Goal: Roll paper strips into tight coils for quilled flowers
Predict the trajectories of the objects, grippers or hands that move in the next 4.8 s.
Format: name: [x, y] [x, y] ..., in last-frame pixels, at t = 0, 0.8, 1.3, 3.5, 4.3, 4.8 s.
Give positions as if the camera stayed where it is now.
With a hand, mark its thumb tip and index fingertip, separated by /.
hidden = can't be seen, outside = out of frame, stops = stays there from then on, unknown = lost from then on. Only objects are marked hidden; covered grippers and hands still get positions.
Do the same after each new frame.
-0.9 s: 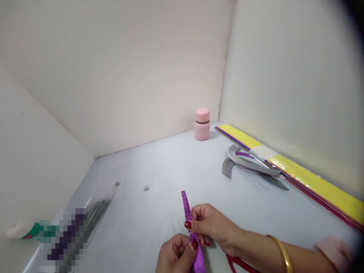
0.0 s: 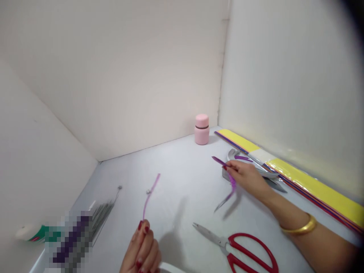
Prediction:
purple patterned paper strip: [143, 216] [197, 211] [197, 224] [186, 214] [186, 222] [178, 242]
purple patterned paper strip: [233, 182] [246, 181] stops
left hand: [147, 226]/[146, 232] [186, 234]/[190, 239] unknown
right hand: [226, 170]/[226, 174] [201, 191]/[197, 199] [193, 228]/[211, 247] [196, 210]/[192, 218] [193, 218]/[191, 230] [191, 233]/[186, 243]

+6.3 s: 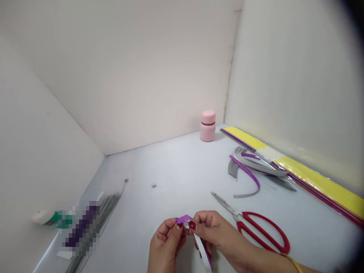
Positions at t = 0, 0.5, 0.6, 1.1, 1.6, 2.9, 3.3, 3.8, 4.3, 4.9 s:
purple patterned paper strip: [189, 225] [190, 231] [190, 231] [187, 232] [187, 230] [173, 221] [190, 215] [186, 215] [187, 230] [188, 232]
left hand: [182, 221]/[183, 222] [186, 224]/[186, 227] [187, 225]/[187, 228] [186, 223]/[180, 224] [187, 225]/[183, 226] [185, 230]/[188, 227] [195, 228]/[196, 241] [191, 227]/[190, 230] [190, 225]/[190, 234] [190, 225]/[190, 234]
right hand: [188, 220]/[195, 232] [183, 238]/[189, 249] [183, 239]/[189, 249] [184, 234]/[189, 248] [183, 239]/[190, 252] [190, 224]/[197, 231] [192, 219]/[196, 225] [189, 231]/[187, 224] [190, 225]/[190, 229] [190, 226]/[191, 232]

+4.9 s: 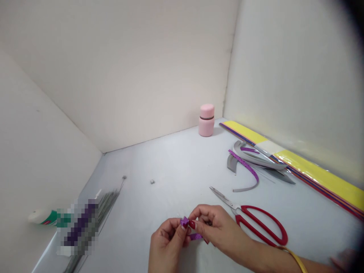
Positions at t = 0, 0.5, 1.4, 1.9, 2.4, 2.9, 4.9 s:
purple patterned paper strip: [187, 227] [186, 227] [192, 231] [194, 231] [201, 230] [189, 211] [195, 210]
left hand: [189, 221]/[189, 229] [171, 210]/[173, 222] [185, 218]/[184, 227] [193, 225]/[193, 235] [205, 232]/[200, 244] [197, 225]/[193, 241] [200, 228]/[202, 241]
right hand: [190, 222]/[190, 228] [202, 240]/[187, 236] [187, 231]/[194, 249] [188, 229]/[201, 231] [196, 198]/[198, 204] [190, 220]/[194, 225] [193, 210]/[199, 221]

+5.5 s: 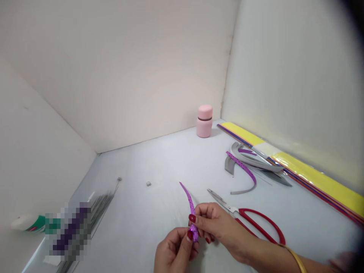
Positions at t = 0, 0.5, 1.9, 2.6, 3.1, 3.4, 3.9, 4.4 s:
purple patterned paper strip: [192, 211] [193, 207] [191, 206] [194, 205] [194, 208] [188, 204] [180, 205] [182, 208]
left hand: [195, 231]/[198, 240] [193, 230]/[199, 243] [196, 231]/[198, 241] [189, 227]/[193, 243] [196, 231]/[197, 238] [191, 229]/[191, 224] [189, 230]/[183, 218] [191, 229]/[186, 223]
right hand: [188, 214]/[197, 225] [190, 211]/[198, 226] [189, 219]/[198, 228] [190, 214]/[200, 224] [190, 218]/[202, 229] stops

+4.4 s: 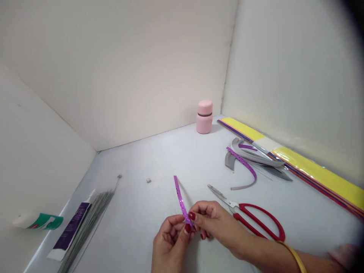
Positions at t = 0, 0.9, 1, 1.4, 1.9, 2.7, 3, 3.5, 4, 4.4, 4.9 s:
purple patterned paper strip: [182, 204] [185, 204] [185, 204] [186, 203] [183, 200] [190, 199] [192, 199] [187, 198] [190, 200] stops
left hand: [192, 225]/[187, 219] [196, 227]/[196, 231] [197, 228]/[196, 232] [198, 229]/[197, 223] [191, 224]/[180, 215] [194, 225]/[193, 230] [193, 226]/[193, 234] [195, 225]/[196, 231] [195, 225]/[196, 235] [193, 224]/[191, 236] [190, 223]/[192, 236]
right hand: [188, 216]/[191, 223] [188, 218]/[193, 221] [188, 219]/[193, 222] [189, 215]/[194, 219] [187, 228]/[191, 228] [188, 217]/[197, 225] [189, 211]/[194, 223] [188, 219]/[195, 232] [188, 216]/[190, 227] [189, 211]/[192, 223] [190, 208]/[195, 218]

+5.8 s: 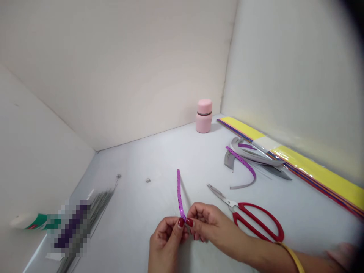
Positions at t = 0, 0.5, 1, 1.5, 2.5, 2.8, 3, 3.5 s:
left hand: [185, 219]/[186, 226] [187, 220]/[188, 229] [186, 221]/[186, 220] [198, 229]/[198, 238] [191, 224]/[186, 221] [191, 224]/[190, 226] [189, 224]/[187, 220] [192, 225]/[191, 225]
right hand: [186, 219]/[191, 225] [188, 223]/[191, 233] [186, 221]/[191, 229] [187, 220]/[193, 227] [188, 219]/[192, 222] [189, 218]/[192, 220] [189, 217]/[192, 220] [189, 219]/[194, 226]

